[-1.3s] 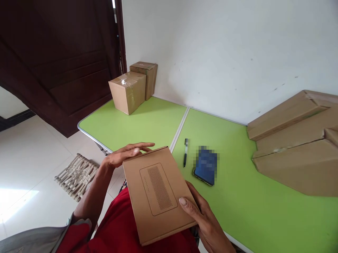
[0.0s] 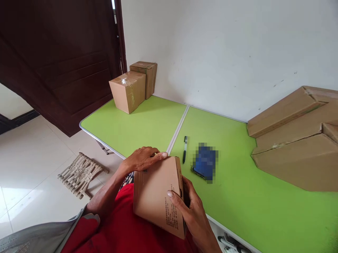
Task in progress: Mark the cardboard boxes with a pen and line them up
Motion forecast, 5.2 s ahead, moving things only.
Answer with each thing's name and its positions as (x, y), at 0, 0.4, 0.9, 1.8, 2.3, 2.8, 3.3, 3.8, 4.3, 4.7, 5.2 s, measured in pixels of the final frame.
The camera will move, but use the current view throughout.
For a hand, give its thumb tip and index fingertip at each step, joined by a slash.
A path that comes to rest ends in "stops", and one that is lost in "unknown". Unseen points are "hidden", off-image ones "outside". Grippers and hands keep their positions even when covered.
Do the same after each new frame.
flat cardboard box with white label and round hole: (160, 195) (161, 191) (160, 196) (163, 193) (163, 194) (164, 202) (165, 199) (167, 202) (166, 201) (167, 199) (168, 196)
black and clear pen: (185, 149) (185, 149) (185, 149) (185, 149) (185, 149) (185, 149) (184, 147) (195, 171) (184, 173) (189, 144) (187, 141)
left hand: (167, 151)/(156, 163) (154, 146)/(161, 153) (158, 152)/(162, 162) (162, 164)/(162, 160) (159, 154)/(162, 158) (162, 167)/(163, 159) (161, 170)/(161, 162) (159, 183)/(163, 158) (158, 184)/(164, 157) (158, 184)/(163, 157) (157, 181)/(164, 157)
right hand: (171, 187)/(174, 174) (180, 187)/(174, 176) (176, 186)/(171, 187) (184, 151)/(186, 153) (183, 151)/(184, 152) (166, 170)/(170, 173) (183, 154)/(184, 157) (174, 167)/(172, 166) (165, 172)/(164, 176) (177, 146)/(177, 151) (179, 146)/(182, 148)

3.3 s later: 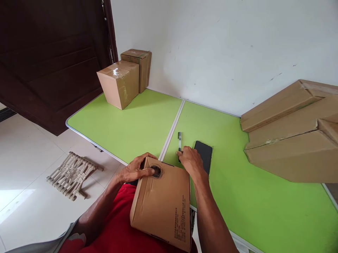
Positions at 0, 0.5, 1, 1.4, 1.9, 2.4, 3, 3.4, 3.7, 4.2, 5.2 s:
flat cardboard box with white label and round hole: (162, 204) (163, 207) (162, 206) (163, 203) (164, 200) (165, 203) (164, 200) (159, 197) (161, 198) (159, 201) (163, 191)
black and clear pen: (180, 145) (194, 176) (183, 178) (187, 145) (182, 139) (181, 142) stops
black smartphone: (204, 156) (204, 156) (204, 156) (204, 156) (204, 156) (201, 156) (227, 182) (170, 195) (160, 197) (187, 187) (204, 173)
left hand: (156, 172)/(157, 162) (154, 187)/(159, 158) (154, 188)/(159, 157) (153, 188)/(159, 157) (152, 185)/(159, 157) (153, 183)/(158, 158) (154, 179)/(156, 155) (154, 183)/(159, 158) (152, 182)/(158, 157) (154, 181)/(157, 158) (153, 177)/(152, 156)
right hand: (179, 152)/(180, 156) (171, 170)/(169, 169) (161, 176)/(160, 179) (174, 146)/(173, 150) (175, 143)/(178, 145) (190, 160)/(208, 164) (219, 186)/(214, 176) (193, 195)/(160, 191) (185, 196)/(155, 197) (213, 194)/(181, 185) unknown

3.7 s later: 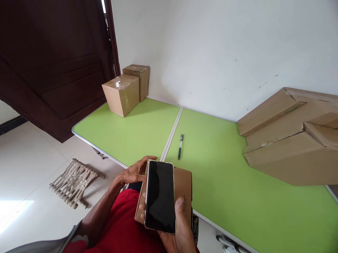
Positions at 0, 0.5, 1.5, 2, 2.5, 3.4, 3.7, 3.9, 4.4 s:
flat cardboard box with white label and round hole: (161, 198) (160, 201) (161, 192) (124, 141) (130, 128) (110, 106) stops
small cardboard box with torn corner: (296, 156) (296, 156) (296, 156) (296, 156) (296, 156) (296, 156) (296, 156) (296, 156) outside
black smartphone: (160, 196) (187, 189) (204, 176) (210, 171) stops
left hand: (152, 182)/(158, 160) (154, 182)/(158, 160) (153, 178)/(152, 159) (128, 150)/(106, 136) (139, 146)/(113, 130) (120, 121)/(110, 118) (175, 146)/(161, 131) (231, 155)/(213, 135) (277, 123)/(275, 128)
right hand: (182, 194)/(155, 195) (210, 192)/(180, 186) unknown

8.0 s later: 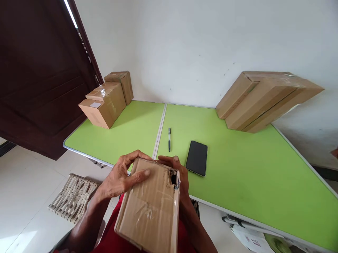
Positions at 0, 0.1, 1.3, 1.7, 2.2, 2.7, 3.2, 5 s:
small cardboard box with torn corner: (150, 205) (150, 210) (144, 212) (143, 217) (146, 224) (146, 223) (147, 214) (144, 223)
black and clear pen: (170, 139) (170, 139) (166, 138) (211, 177) (200, 210) (233, 199) (181, 142) (175, 145)
left hand: (152, 170)/(151, 165) (150, 175)/(148, 170) (153, 186)/(158, 184) (147, 203)/(158, 180) (152, 206)/(163, 182) (152, 205)/(164, 183) (149, 204)/(162, 182) (146, 209)/(161, 181)
right hand: (176, 155)/(158, 159) (177, 160)/(159, 161) (165, 141)/(169, 144) (199, 171)/(193, 172) (184, 199)/(179, 197) (214, 185)/(212, 192) (175, 148)/(178, 147) unknown

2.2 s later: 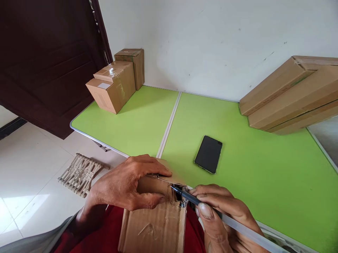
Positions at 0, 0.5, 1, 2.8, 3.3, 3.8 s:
small cardboard box with torn corner: (153, 218) (154, 218) (157, 209) (157, 227) (153, 224) (160, 219)
black and clear pen: (227, 219) (277, 214) (193, 136) (187, 138) stops
black smartphone: (208, 154) (208, 154) (208, 154) hidden hidden (240, 204)
left hand: (161, 200)/(175, 177) (161, 199)/(176, 178) (156, 198)/(173, 177) (154, 203)/(173, 177) (152, 203)/(173, 176) (149, 197)/(170, 175)
right hand: (201, 200)/(197, 198) (242, 190)/(235, 197) (185, 141)/(188, 140) unknown

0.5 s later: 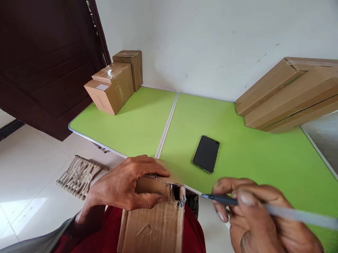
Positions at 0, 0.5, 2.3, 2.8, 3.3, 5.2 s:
small cardboard box with torn corner: (152, 218) (152, 208) (150, 217) (147, 217) (153, 212) (151, 160)
black and clear pen: (269, 209) (190, 136) (185, 139) stops
black smartphone: (206, 153) (206, 153) hidden hidden (239, 203) (209, 144)
left hand: (159, 200)/(173, 178) (155, 198)/(171, 177) (152, 204)/(171, 177) (151, 203)/(171, 175) (148, 198)/(168, 175) (128, 143)/(139, 135)
right hand: (237, 188)/(231, 195) (183, 142)/(186, 141) unknown

